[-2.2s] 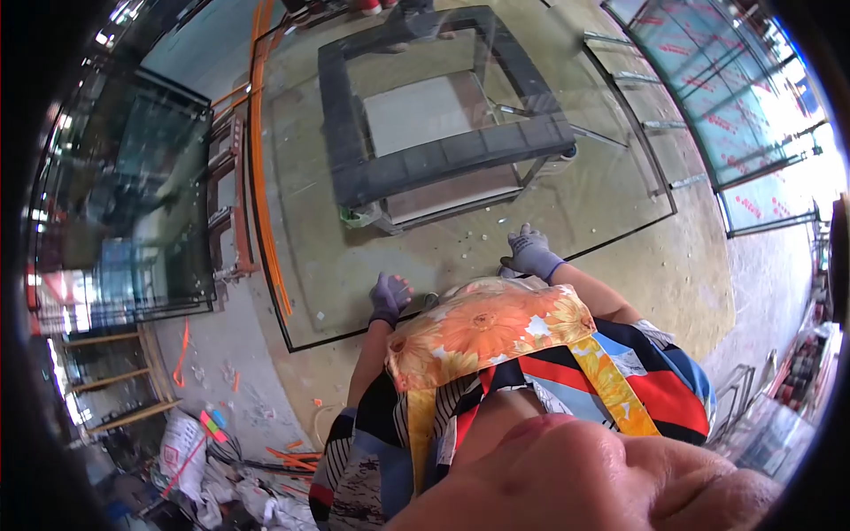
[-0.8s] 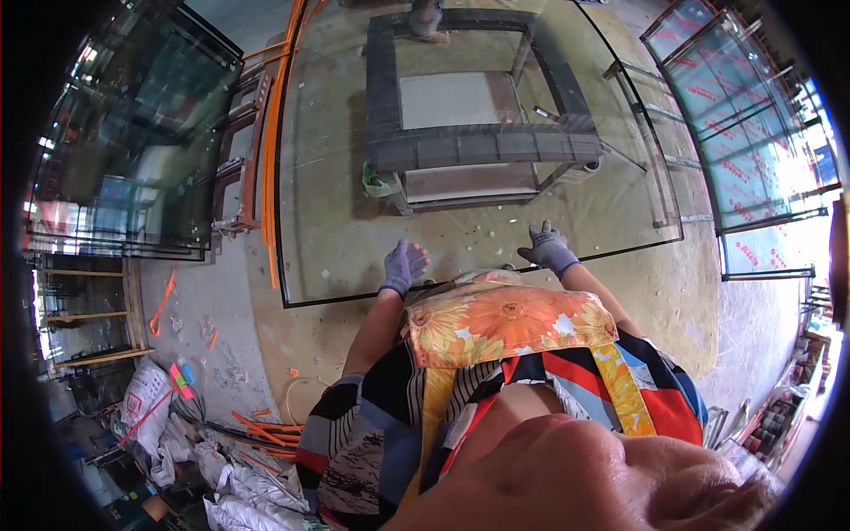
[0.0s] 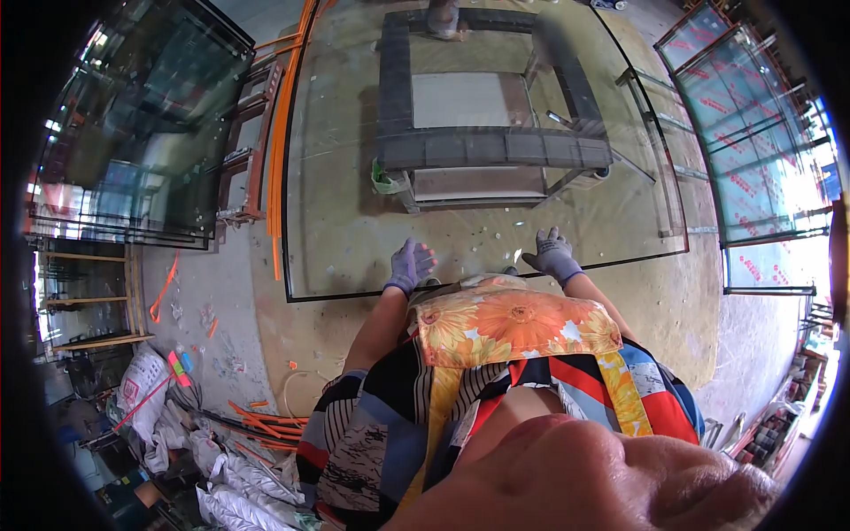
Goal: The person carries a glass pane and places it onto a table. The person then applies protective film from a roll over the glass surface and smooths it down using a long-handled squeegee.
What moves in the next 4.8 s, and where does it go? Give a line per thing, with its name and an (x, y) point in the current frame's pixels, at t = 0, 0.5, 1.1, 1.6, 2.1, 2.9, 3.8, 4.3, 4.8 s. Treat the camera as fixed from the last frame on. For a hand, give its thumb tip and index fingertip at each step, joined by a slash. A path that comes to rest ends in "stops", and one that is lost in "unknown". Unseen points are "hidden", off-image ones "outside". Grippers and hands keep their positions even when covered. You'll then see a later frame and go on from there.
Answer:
large black-edged glass pane: (475, 127) (473, 127) (477, 126) (474, 127) (458, 132) (446, 130) (443, 134) (456, 126) (459, 131)
left hand: (411, 238)/(423, 246) (410, 237)/(423, 247) (405, 234)/(422, 247) (399, 237)/(418, 250) (401, 237)/(415, 249) (357, 242)/(370, 249) (290, 264)/(270, 268) (297, 287)/(315, 284) (335, 211)/(344, 215)
right hand: (526, 257)/(544, 230) (527, 257)/(544, 229) (530, 241)/(550, 211) (523, 248)/(544, 210) (524, 248)/(545, 211) (508, 274)/(532, 242) (550, 266)/(552, 276) (544, 265)/(527, 272) (519, 243)/(565, 242)

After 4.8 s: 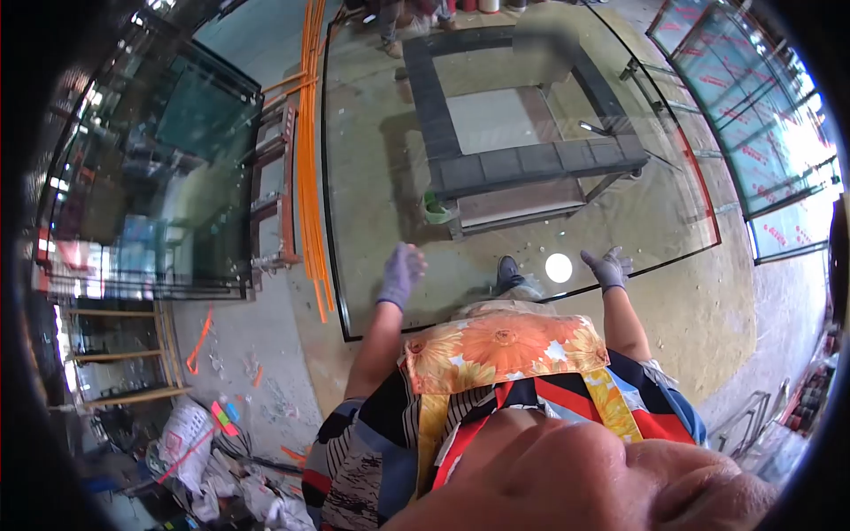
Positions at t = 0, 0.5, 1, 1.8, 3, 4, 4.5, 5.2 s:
red and white protective film roll: hidden hidden hidden hidden hidden hidden (374, 81) (395, 77)
left hand: (400, 247)/(409, 251) (413, 239)/(420, 245) (401, 235)/(410, 242) (400, 237)/(411, 244) (398, 232)/(411, 241) (395, 235)/(411, 241) (365, 155)/(375, 154) (349, 98)/(356, 99)
right hand: (583, 255)/(622, 247) (583, 255)/(622, 249) (583, 257)/(621, 247) (586, 246)/(612, 240) (505, 241)/(502, 255) (504, 212)/(496, 225) (492, 164)/(479, 175) (462, 62)/(458, 67)

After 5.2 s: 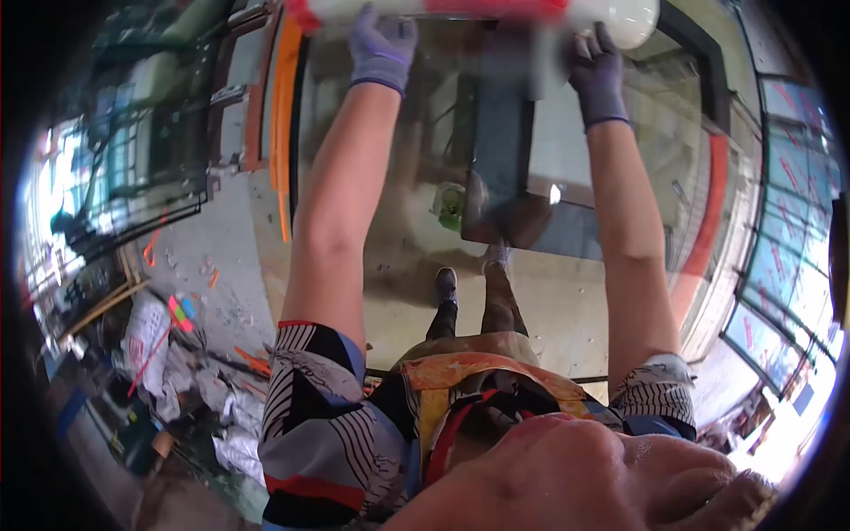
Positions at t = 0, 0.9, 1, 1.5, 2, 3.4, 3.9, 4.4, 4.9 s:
clear film sheet with red print: hidden (466, 42) (462, 38) (465, 38) (478, 40) (500, 100) (471, 229) (470, 217) (464, 158)
left hand: (361, 8)/(375, 7) (311, 31)/(315, 38) (303, 39)/(309, 48) (306, 20)/(320, 25) (352, 21)/(358, 20) (305, 269)/(316, 273) (345, 358)/(355, 358) (336, 347)/(347, 346) (341, 334)/(350, 331)
right hand: (599, 32)/(587, 34) (642, 51)/(626, 47) (639, 46)/(630, 44) (646, 57)/(637, 58) (643, 59)/(633, 57) (636, 295)/(632, 301) (562, 373)/(562, 369) (550, 367)/(555, 358) (506, 339)/(516, 335)

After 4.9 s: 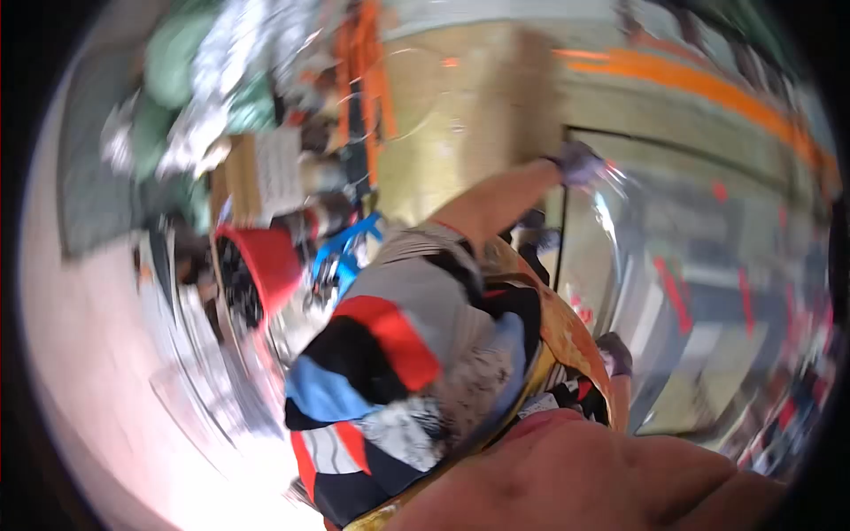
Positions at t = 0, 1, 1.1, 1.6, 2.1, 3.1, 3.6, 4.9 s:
long-handled squeegee: (212, 219) (183, 250) (183, 245) (170, 185) (424, 265) (785, 274) (742, 290) (537, 247)
clear film sheet with red print: (704, 279) hidden hidden (709, 251) stops
left hand: (606, 170)/(603, 176) (211, 237)/(206, 241) (210, 238)/(208, 242) (229, 185)/(225, 175) (297, 218)/(301, 205) (778, 305)/(770, 292) (710, 288)/(700, 270) (417, 175)/(452, 159)
right hand: (590, 324)/(593, 333) (529, 147)/(537, 148) (486, 157)/(495, 155) (240, 194)/(231, 174) (488, 230)/(490, 218) (795, 292)/(799, 292) (751, 312)/(764, 302) (537, 344)/(563, 345)

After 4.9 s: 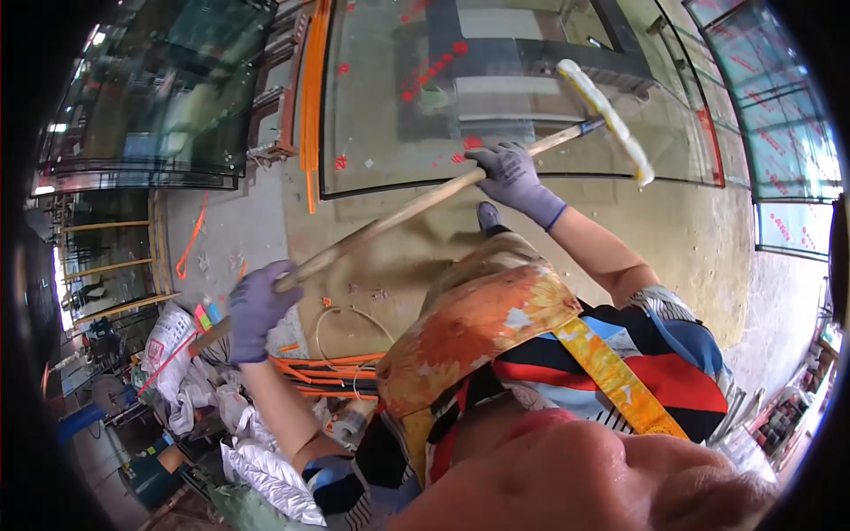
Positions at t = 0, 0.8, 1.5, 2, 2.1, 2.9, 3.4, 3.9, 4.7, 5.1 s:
long-handled squeegee: (418, 206) (375, 121) (373, 106) stops
clear film sheet with red print: hidden hidden hidden hidden hidden hidden hidden (543, 7) outside (570, 70)
left hand: (298, 293)/(288, 269) (435, 173)/(405, 157) (535, 155)/(501, 129) (516, 98)/(522, 107) (510, 102)/(517, 110) (483, 1)/(487, 14) outside outside outside (527, 79)/(526, 82)
right hand: (475, 179)/(469, 154) (618, 155)/(629, 136) (630, 164)/(641, 145) (634, 119)/(636, 109) (635, 115)/(637, 106) (650, 54)/(641, 60) (653, 20)/(641, 28) outside outside/(653, 1) (685, 103)/(688, 111)

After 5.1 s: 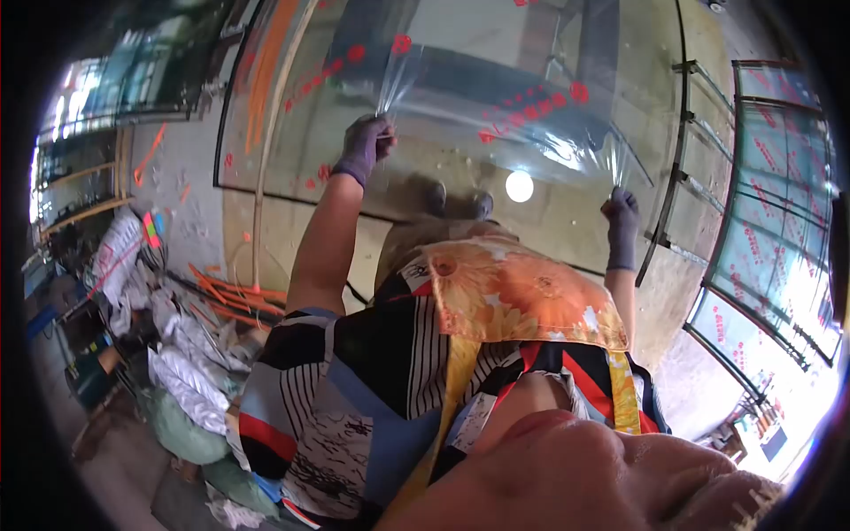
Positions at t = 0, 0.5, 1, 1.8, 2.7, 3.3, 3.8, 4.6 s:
long-handled squeegee: (272, 100) (272, 100) (272, 100) (296, 119) (408, 128) outside (457, 71) (268, 239)
clear film sheet with red print: (511, 86) (506, 128) (508, 121) (514, 58) stops
left hand: (388, 117)/(386, 120) (383, 197)/(385, 202) (384, 190)/(388, 194) (274, 199)/(252, 202) (348, 256)/(344, 258) outside/(490, 3) (418, 133)/(407, 147) (132, 445)/(124, 447)
right hand: (619, 187)/(617, 198) (583, 252)/(587, 243) (576, 241)/(577, 240) (363, 163)/(360, 173) (353, 205)/(359, 203) outside (512, 26)/(501, 8) (309, 300)/(306, 293)

